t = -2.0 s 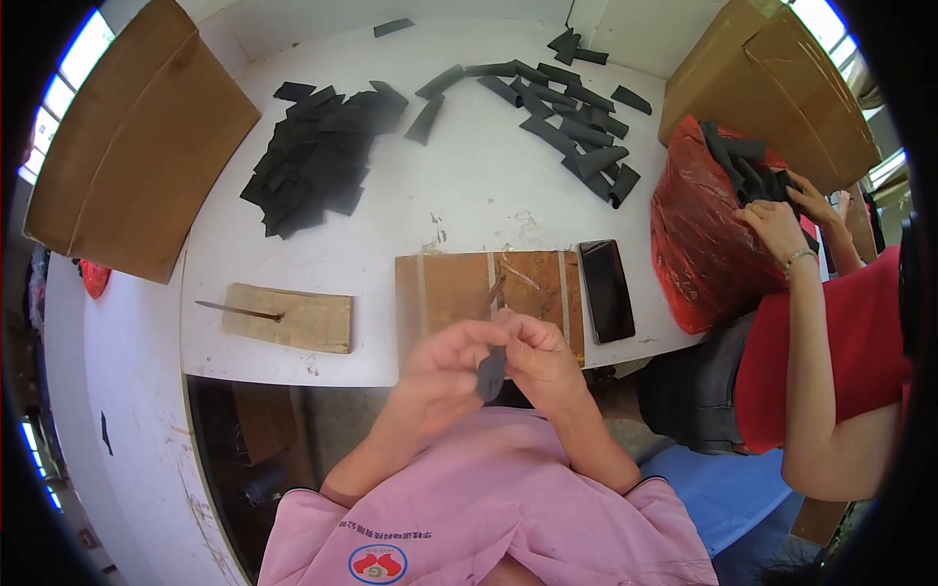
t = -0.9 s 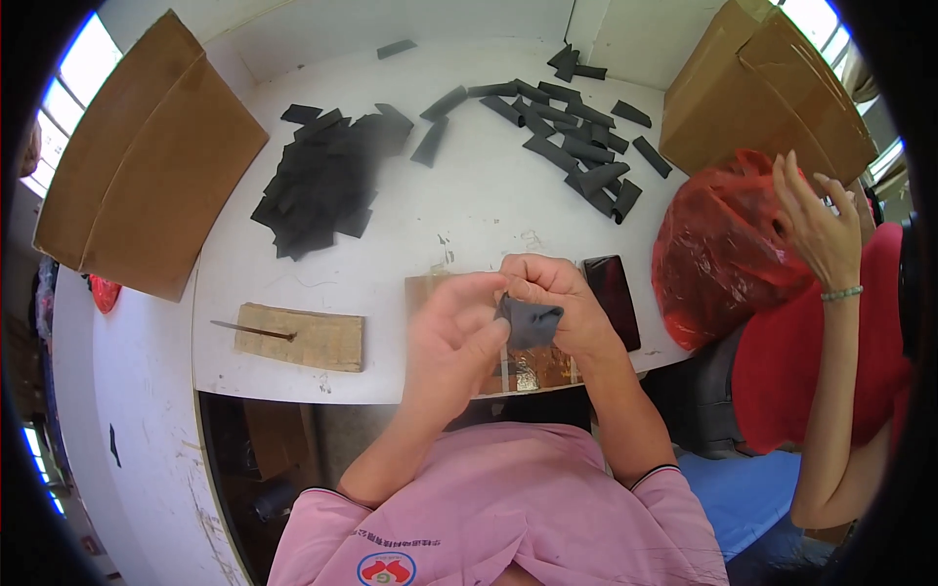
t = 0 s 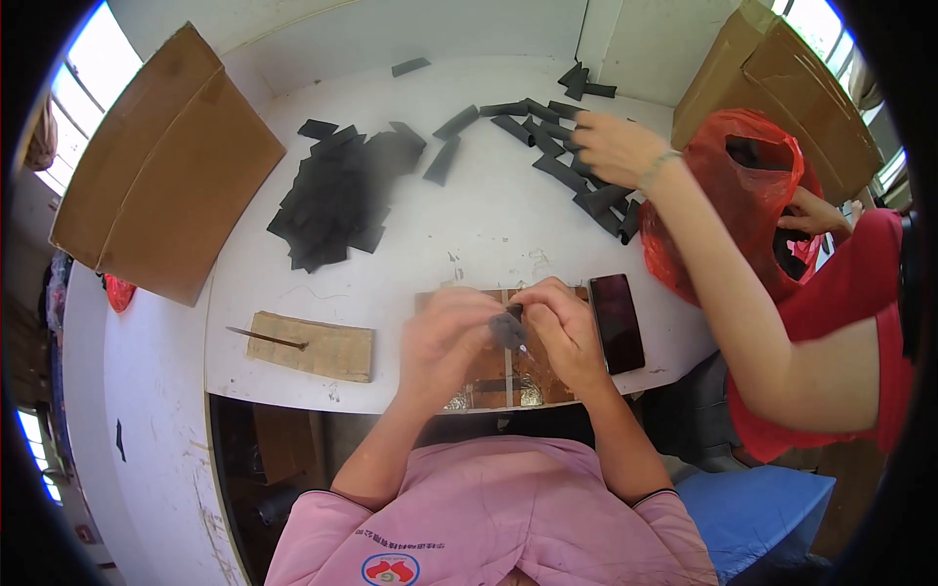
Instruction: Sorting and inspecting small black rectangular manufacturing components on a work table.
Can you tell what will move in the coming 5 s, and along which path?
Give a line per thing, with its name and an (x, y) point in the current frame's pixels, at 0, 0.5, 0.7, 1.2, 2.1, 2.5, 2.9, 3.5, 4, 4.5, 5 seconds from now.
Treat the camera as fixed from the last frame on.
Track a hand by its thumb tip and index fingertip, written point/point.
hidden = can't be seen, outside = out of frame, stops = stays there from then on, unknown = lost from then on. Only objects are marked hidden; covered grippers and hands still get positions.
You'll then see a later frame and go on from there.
black fabric sleeve: (507, 328) (489, 320) (507, 325) (517, 327) (488, 322) (526, 326) (608, 168) (547, 178) (547, 178) hidden hidden
black fabric sleeve: hidden hidden hidden hidden hidden hidden hidden hidden hidden (469, 352) (509, 386)
small bunch of black fabric pieces: (393, 152) (393, 152) (393, 152) (393, 152) (393, 152) (393, 152) (393, 152) (393, 151) (422, 232) stops
left hand: (498, 331)/(499, 310) (502, 329)/(503, 308) (518, 338)/(519, 321) (530, 341)/(526, 333) (488, 332)/(494, 314) (531, 340)/(532, 330) (425, 234)/(415, 221) (415, 174)/(413, 174) (417, 267)/(415, 266) (460, 384)/(458, 371) (482, 409)/(489, 381)
right hand: (520, 308)/(519, 307) (503, 336)/(519, 333) (499, 343)/(500, 332) (505, 345)/(507, 337) (493, 350)/(511, 341) (518, 350)/(513, 343) (571, 185)/(555, 220) (526, 292)/(532, 297) (523, 286)/(528, 292) (516, 361)/(498, 372) (521, 382)/(520, 378)

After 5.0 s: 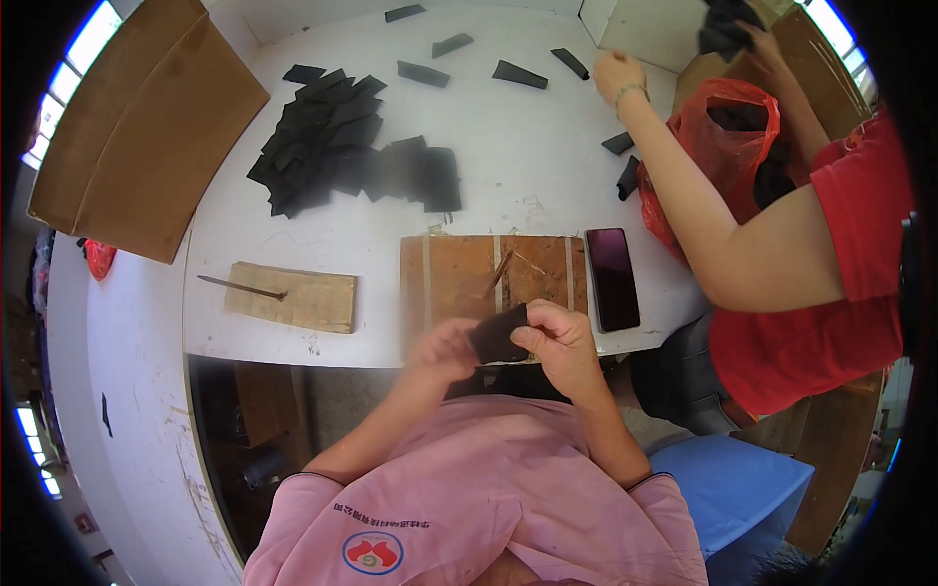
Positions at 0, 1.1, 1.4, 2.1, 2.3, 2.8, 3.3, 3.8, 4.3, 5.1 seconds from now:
black fabric sleeve: (501, 335) (501, 306) (489, 300) (520, 266) (515, 275) (538, 322) (506, 312) (500, 273) (494, 269) (493, 260)
left hand: (472, 360)/(480, 329) (504, 322)/(502, 314) (494, 317)/(494, 308) (497, 298)/(500, 269) (487, 296)/(489, 274) (497, 352)/(536, 310) (497, 304)/(495, 284) (468, 248)/(495, 225) (468, 260)/(481, 244) (503, 257)/(499, 251)
right hand: (515, 331)/(514, 326) (510, 320)/(520, 310) (507, 318)/(510, 311) (519, 293)/(520, 301) (515, 297)/(517, 304) (533, 298)/(525, 294) (519, 298)/(524, 296) (512, 255)/(509, 269) (506, 258)/(506, 275) (490, 289)/(510, 281)

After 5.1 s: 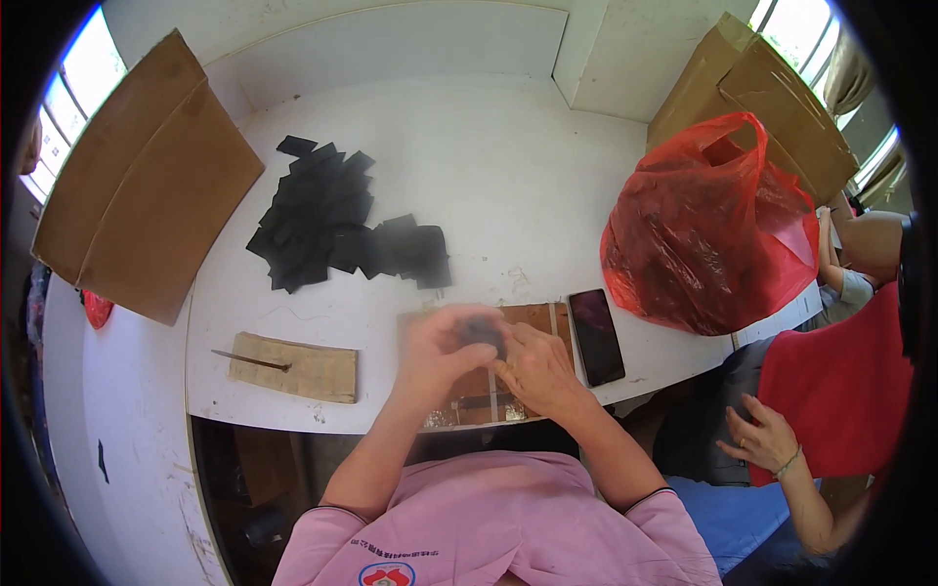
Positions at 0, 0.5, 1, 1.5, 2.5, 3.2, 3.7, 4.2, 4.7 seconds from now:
black fabric sleeve: (482, 335) (501, 348) (507, 359) (497, 350) (492, 323) (583, 197) stops
black fabric sleeve: hidden hidden hidden hidden hidden (394, 255) (487, 380) (518, 380) (517, 395)
left hand: (492, 340)/(488, 334) (520, 358)/(512, 356) (513, 352)/(508, 352) (498, 344)/(501, 331) (449, 306)/(456, 303) (398, 268)/(392, 279) (456, 381)/(458, 370) (496, 397)/(479, 386) (496, 389)/(488, 374)
right hand: (481, 363)/(499, 354) (489, 365)/(493, 361) (485, 362)/(487, 350) (479, 360)/(487, 341) (497, 345)/(519, 346) (505, 376)/(496, 391) (489, 382)/(490, 375) (510, 383)/(526, 385) (504, 405)/(518, 399)

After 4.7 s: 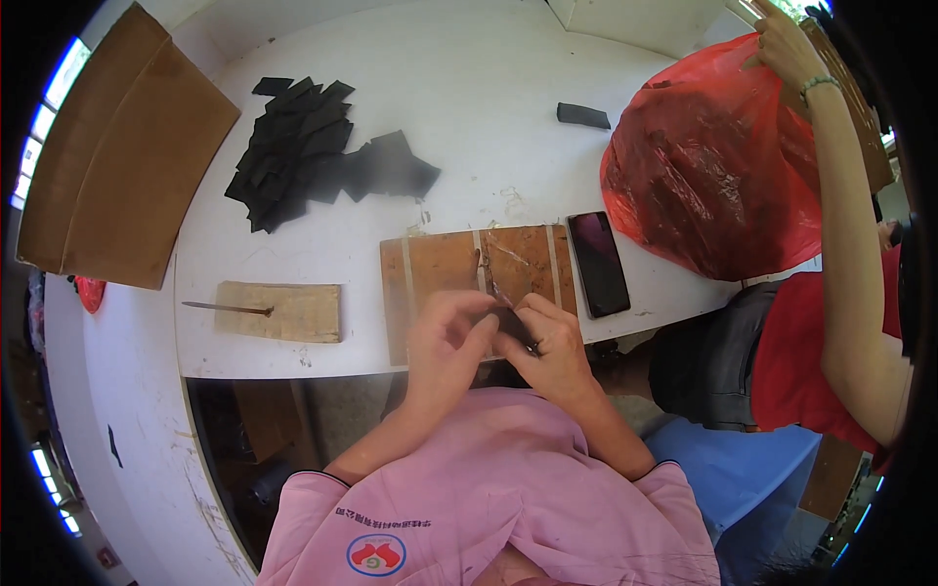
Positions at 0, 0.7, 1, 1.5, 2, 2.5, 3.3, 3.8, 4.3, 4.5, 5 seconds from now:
black fabric sleeve: (511, 325) (471, 316) (474, 318) (499, 335) (527, 314) (538, 305) (501, 307) (496, 317) (502, 323) (500, 356) (477, 311)
left hand: (486, 318)/(478, 301) (458, 309)/(456, 309) (456, 312)/(455, 312) (482, 323)/(484, 318) (502, 314)/(494, 299) (516, 316)/(515, 314) (487, 330)/(484, 319) (484, 339)/(488, 308) (492, 336)/(492, 311) (497, 374)/(509, 327) (461, 317)/(454, 305)
right hand: (497, 338)/(513, 330) (576, 271)/(617, 244) (578, 272)/(622, 241) (514, 347)/(528, 313) (532, 318)/(541, 313) (557, 328)/(551, 310) (509, 329)/(512, 321) (505, 326)/(500, 325) (509, 316)/(508, 330) (509, 324)/(503, 336) (490, 307)/(496, 309)

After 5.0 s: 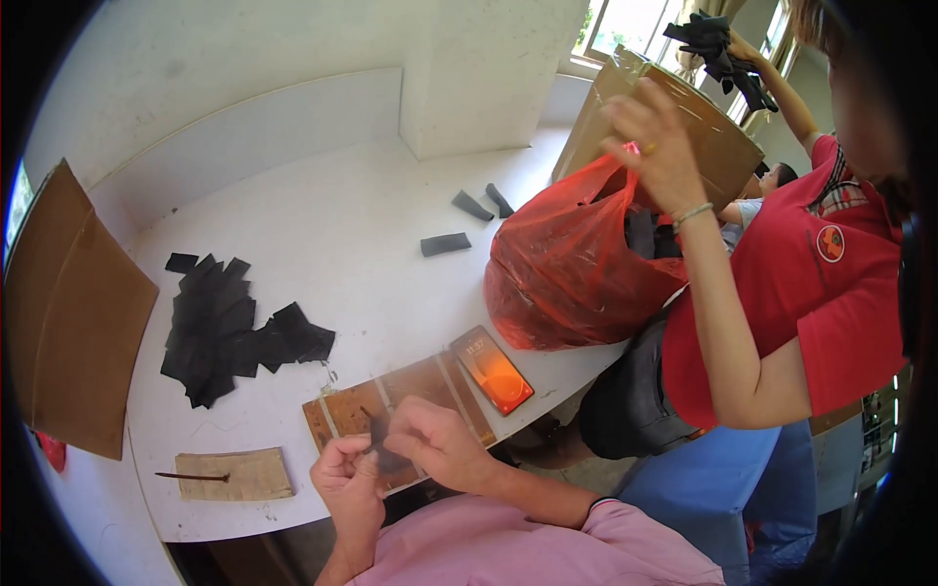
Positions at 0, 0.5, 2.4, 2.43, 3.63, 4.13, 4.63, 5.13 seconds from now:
black fabric sleeve: (387, 445) (336, 413) (365, 415) (369, 414) (402, 410) (408, 415) (384, 427) (447, 235)
left hand: (378, 453)/(369, 445) (318, 400)/(330, 367) (353, 408)/(355, 403) (356, 410)/(358, 405) (394, 417)/(387, 405) (373, 417)/(371, 390) (324, 421)/(331, 414) (293, 330)/(289, 332)
right hand: (394, 441)/(399, 440) (360, 378)/(367, 398) (377, 413)/(391, 401) (379, 415)/(393, 406) (379, 427)/(385, 418) (383, 426)/(391, 414) (378, 435)/(400, 428) (431, 302)/(414, 330)

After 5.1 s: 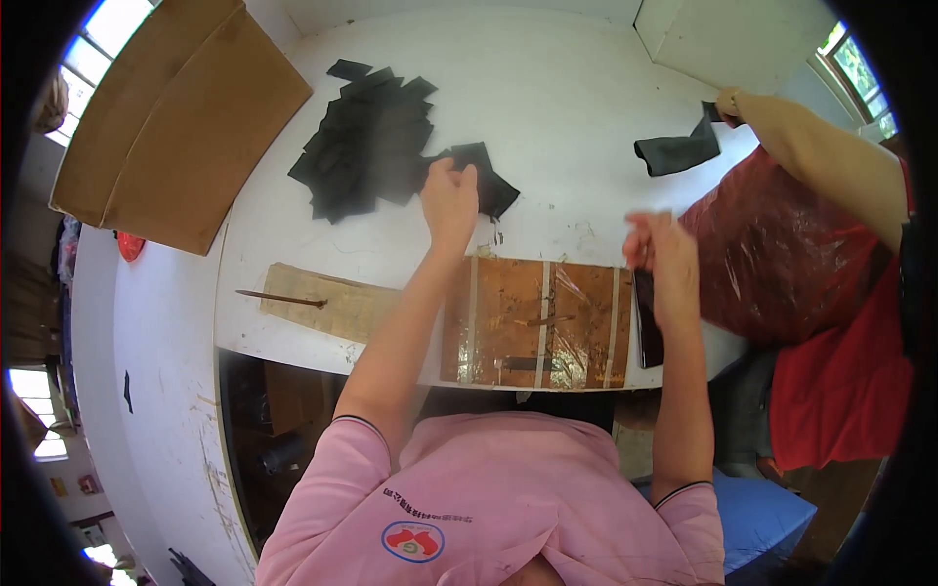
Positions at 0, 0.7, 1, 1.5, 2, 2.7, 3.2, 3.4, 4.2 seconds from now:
black fabric sleeve: hidden (489, 332) (544, 359) (565, 349) (548, 352) (534, 341) (531, 400) (527, 387) (531, 330)
left hand: (473, 172)/(465, 172) (479, 305)/(483, 299) (523, 343)/(523, 328) (547, 358)/(540, 355) (540, 361)/(538, 358) (528, 353)/(530, 333) (506, 412)/(527, 379) (515, 418)/(520, 355) (516, 335)/(511, 308)
right hand: (665, 219)/(628, 237) (523, 376)/(526, 363) (533, 363)/(539, 362) (576, 358)/(579, 355) (553, 368)/(562, 358) (549, 355)/(544, 354) (535, 393)/(538, 398) (537, 378)/(539, 380) (542, 352)/(552, 351)

